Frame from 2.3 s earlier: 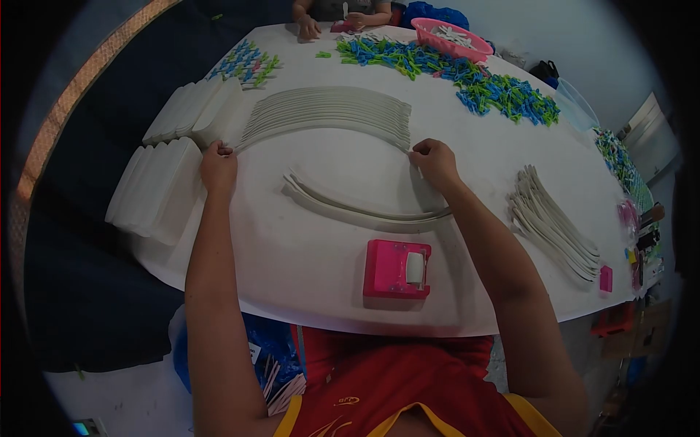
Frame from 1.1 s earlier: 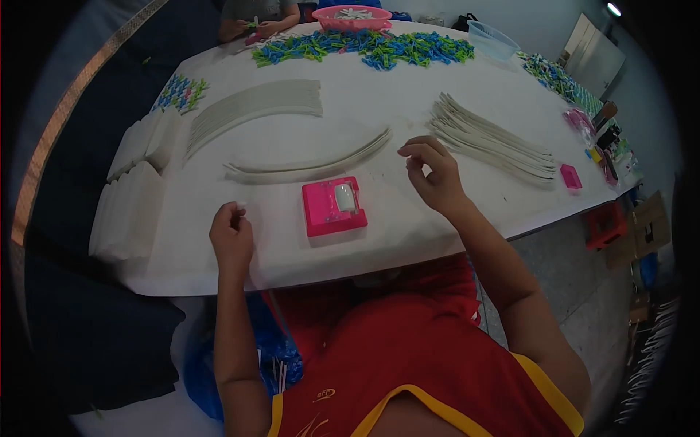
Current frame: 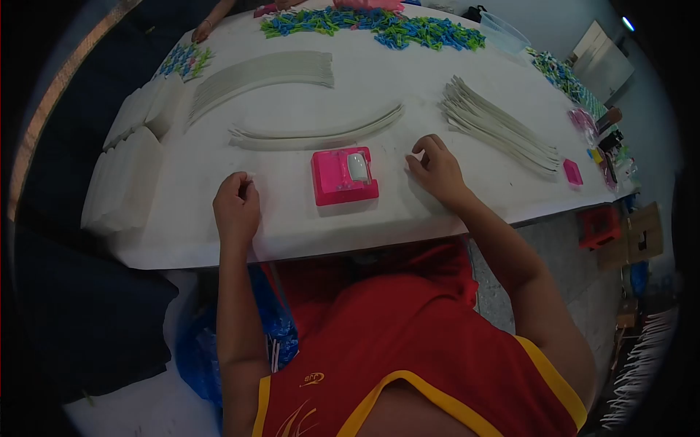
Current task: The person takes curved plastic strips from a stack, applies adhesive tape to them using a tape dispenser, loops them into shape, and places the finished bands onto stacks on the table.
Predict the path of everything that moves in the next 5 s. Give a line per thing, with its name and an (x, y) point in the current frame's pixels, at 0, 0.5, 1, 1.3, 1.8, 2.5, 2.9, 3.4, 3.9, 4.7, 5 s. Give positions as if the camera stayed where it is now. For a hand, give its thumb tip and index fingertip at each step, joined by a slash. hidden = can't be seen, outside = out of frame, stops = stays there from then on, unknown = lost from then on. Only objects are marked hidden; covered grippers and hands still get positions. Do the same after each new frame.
pink roller dispenser: (345, 176) (345, 176) (345, 176) (345, 176) (345, 176) (342, 175) (348, 191) stops
curved translucent white plastic strip: hidden hidden hidden hidden hidden hidden hidden hidden (260, 215) (247, 236) (246, 233)
left hand: (250, 186)/(247, 179) (248, 186)/(243, 178) (252, 185)/(249, 180) (251, 187)/(250, 181) (283, 146)/(289, 123) (344, 204)/(335, 149) (350, 221)/(336, 157) (343, 214)/(313, 159) (351, 156)/(348, 142) (318, 191)/(328, 182) (315, 191)/(326, 183)
right hand: (411, 159)/(417, 152) (379, 133)/(374, 125) (389, 132)/(384, 125) (389, 127)/(388, 122) (386, 127)/(387, 123) (412, 138)/(414, 133) (413, 138)/(414, 133) (414, 138)/(415, 132) (386, 135)/(389, 128) (372, 172)/(365, 172) (370, 173)/(362, 173)

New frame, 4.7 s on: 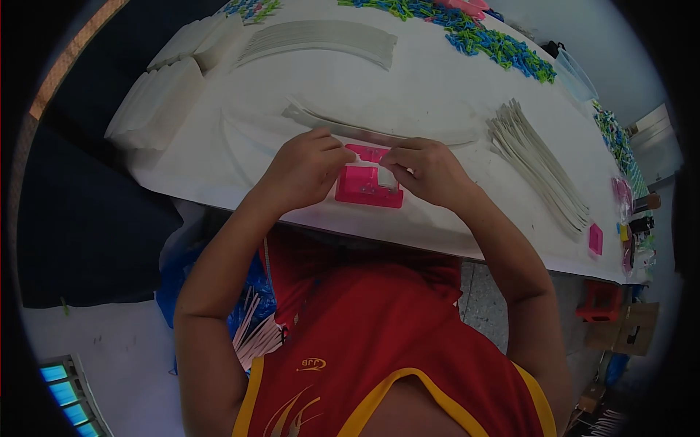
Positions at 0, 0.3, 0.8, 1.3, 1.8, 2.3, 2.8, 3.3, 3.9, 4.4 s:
curved translucent white plastic strip: (254, 188) (252, 185) (272, 178) (394, 173) (465, 183) (492, 181) (446, 95) outside (320, 60) (318, 65)
left hand: (337, 166)/(350, 160) (334, 165)/(347, 161) (355, 167)/(367, 163) (363, 171)/(377, 166) (366, 170)/(379, 167) (397, 170)/(407, 168) (335, 114)/(346, 100) (326, 117)/(326, 110) (240, 104)/(242, 103) (232, 97)/(232, 92)
right hand: (397, 165)/(390, 162) (395, 165)/(386, 162) (415, 169)/(406, 166) (510, 194)/(506, 190) (561, 208)/(559, 205) (577, 206)/(576, 203) (540, 194)/(541, 189) (408, 120)/(405, 111) (403, 88)/(403, 85) (407, 88)/(402, 83)

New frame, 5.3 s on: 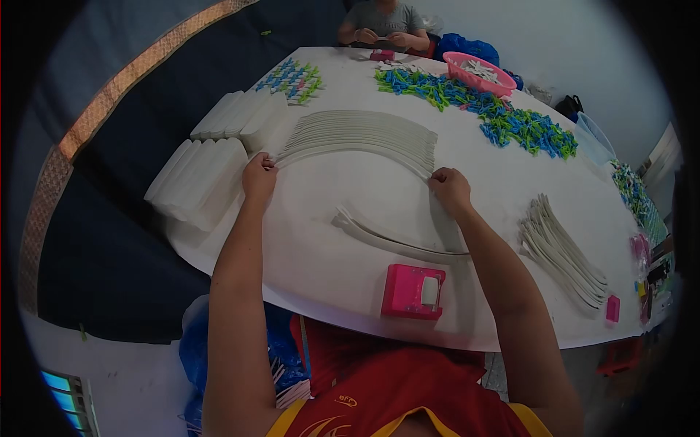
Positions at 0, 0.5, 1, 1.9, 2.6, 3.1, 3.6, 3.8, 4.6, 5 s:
right hand: (430, 182)/(434, 180) (432, 180)/(434, 179) (433, 180)/(435, 179) (434, 178)/(436, 176) (443, 186)/(446, 185) (483, 259)/(488, 257) (484, 257)/(486, 255) unknown

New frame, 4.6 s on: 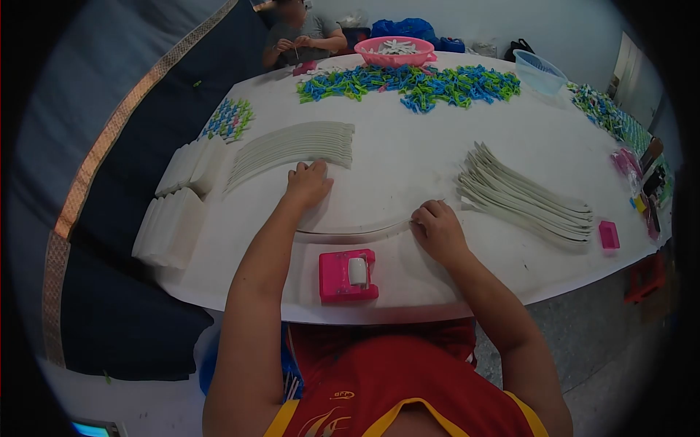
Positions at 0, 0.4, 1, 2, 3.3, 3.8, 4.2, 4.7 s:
curved translucent white plastic strip: hidden hidden hidden (275, 279) (263, 293) (273, 288) (371, 265) (433, 254)
left hand: (330, 183)/(321, 169) (331, 183)/(323, 167) (328, 186)/(320, 170) (341, 247)/(342, 237) (322, 274)/(331, 269) (330, 274)/(339, 269) (334, 273)/(341, 269) (337, 272)/(342, 268)

